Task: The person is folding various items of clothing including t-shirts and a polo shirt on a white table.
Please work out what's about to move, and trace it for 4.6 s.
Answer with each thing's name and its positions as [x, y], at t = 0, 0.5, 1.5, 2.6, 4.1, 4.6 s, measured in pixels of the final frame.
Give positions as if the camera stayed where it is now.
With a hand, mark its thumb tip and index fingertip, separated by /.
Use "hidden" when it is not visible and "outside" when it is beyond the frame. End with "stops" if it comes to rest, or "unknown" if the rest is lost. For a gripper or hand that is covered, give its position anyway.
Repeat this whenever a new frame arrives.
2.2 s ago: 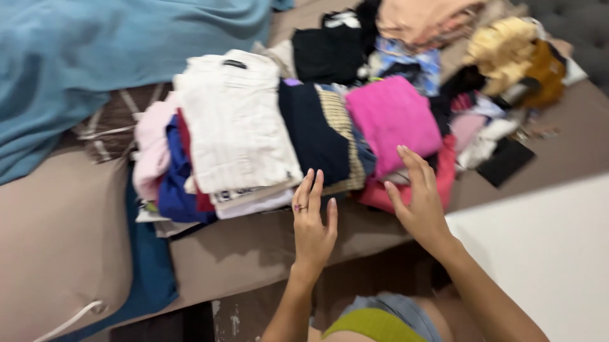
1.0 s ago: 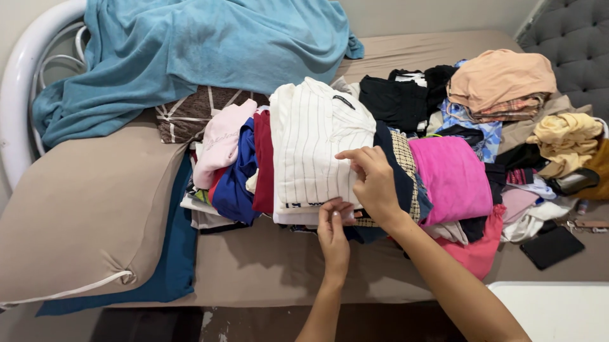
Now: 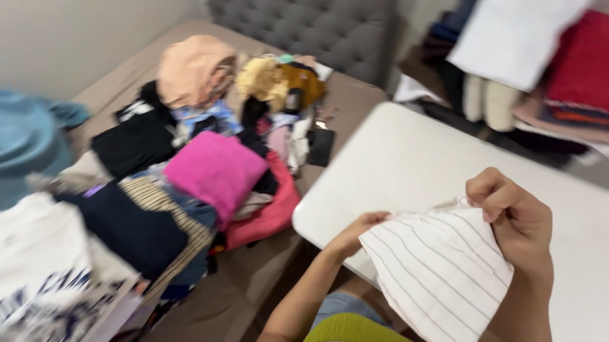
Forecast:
white pinstriped shirt: [440, 271] [469, 226] [322, 207] [484, 220] [467, 250] [473, 251]
left hand: [391, 225]/[400, 222] [401, 190]/[392, 185] [320, 230]/[336, 236] [357, 163]/[361, 157] [364, 207]/[361, 192] [357, 206]/[351, 188]
right hand: [484, 216]/[489, 218] [566, 263]/[566, 257] [379, 239]/[394, 209] [594, 322]/[599, 299] [541, 297]/[560, 295] [584, 314]/[588, 315]

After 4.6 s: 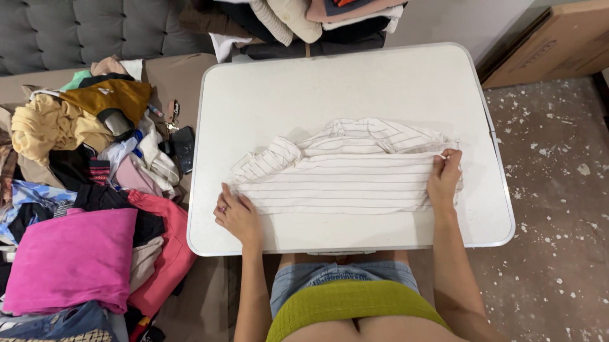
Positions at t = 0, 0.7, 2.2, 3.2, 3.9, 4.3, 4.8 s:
white pinstriped shirt: [343, 171] [336, 173] [339, 172] [346, 187] [364, 175] [367, 77] [356, 135]
left hand: [242, 196]/[224, 186] [225, 198]/[222, 199] [209, 203]/[210, 202] [219, 219]/[218, 227] [198, 173]/[204, 167] [160, 128]/[166, 123] [229, 195]/[233, 197]
right hand: [441, 156]/[443, 155] [429, 190]/[443, 191] [463, 189]/[461, 194] [470, 221]/[467, 225] [533, 161]/[520, 157] [597, 90]/[579, 84] [473, 175]/[464, 181]

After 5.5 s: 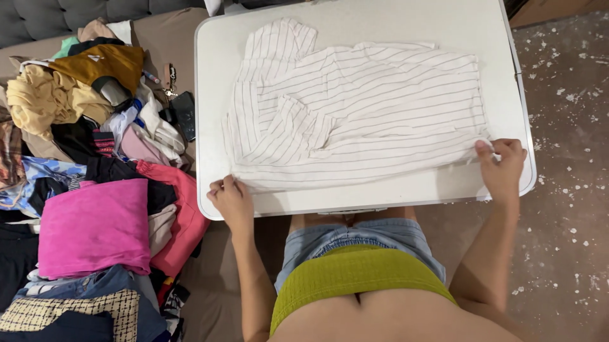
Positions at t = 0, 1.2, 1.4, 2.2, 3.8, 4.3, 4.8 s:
white pinstriped shirt: [354, 112] [352, 122] [355, 122] [360, 129] [356, 130] [353, 126] [357, 121]
left hand: [242, 182]/[233, 178] [267, 141]/[261, 139] [268, 143]/[263, 142] [275, 146]/[270, 141] [294, 165]/[294, 157] [293, 162]/[292, 154] [288, 144]/[287, 137]
right hand: [476, 145]/[485, 149] [461, 138]/[469, 140] [455, 137]/[462, 140] [312, 145]/[317, 123] unknown

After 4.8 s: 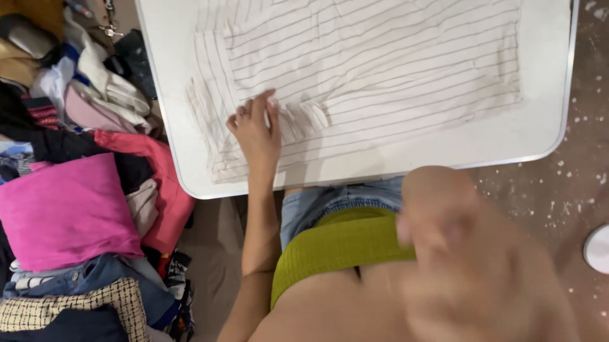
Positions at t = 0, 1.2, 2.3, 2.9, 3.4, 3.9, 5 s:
white pinstriped shirt: [360, 66] [364, 109] [358, 120] [354, 117] [366, 114] [374, 110] [325, 138]
left hand: [273, 102]/[272, 93] [241, 112]/[230, 100] [264, 152]/[254, 146] [263, 140]/[249, 116] [299, 130]/[286, 106] [311, 123]/[295, 95] [332, 103]/[339, 79]
right hand: [407, 245]/[406, 266] [511, 22]/[502, 18] [303, 127]/[303, 102] [283, 130]/[272, 109] [361, 102]/[358, 75] [480, 73]/[513, 49] [398, 119]/[412, 70]

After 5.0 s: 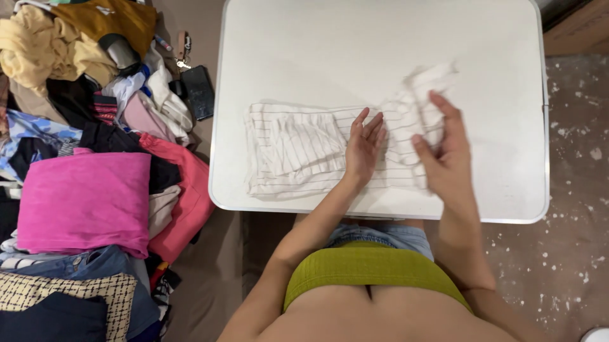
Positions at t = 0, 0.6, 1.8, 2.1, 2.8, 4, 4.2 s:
white pinstriped shirt: [347, 147] [328, 132] [318, 147] [339, 156] [379, 137] [429, 52] outside
left hand: [357, 122]/[365, 108] [295, 134]/[284, 117] [312, 157]/[297, 131] [329, 155]/[316, 133] [340, 136]/[328, 112] [401, 44]/outside outside
right hand: [418, 135]/[436, 96] [318, 149]/[312, 130] [367, 145]/[401, 114] [373, 167]/[378, 125] [399, 177]/[395, 157] [470, 24]/outside outside

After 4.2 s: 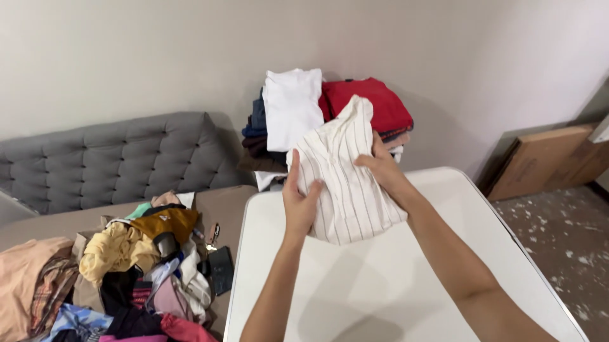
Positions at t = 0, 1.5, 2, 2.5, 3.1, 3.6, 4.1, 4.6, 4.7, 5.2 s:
white pinstriped shirt: [344, 181] [282, 103] [282, 103] [282, 103] [282, 103] [282, 103] [282, 103] hidden hidden hidden
white t-shirt with navy wolf print: hidden hidden outside outside outside outside outside [284, 324] [284, 320] [331, 264]
left hand: [318, 182]/[295, 149] [298, 225]/[281, 204] outside outside outside outside [243, 314]/[255, 307] [219, 292]/[238, 276] [209, 292]/[230, 274] [225, 271]/[220, 268]
right hand: [358, 161]/[361, 129] [319, 203]/[322, 182] [241, 325]/[228, 305] outside outside outside [287, 306]/[284, 309] outside/[355, 325] [366, 330]/[369, 317] [453, 278]/[451, 275]

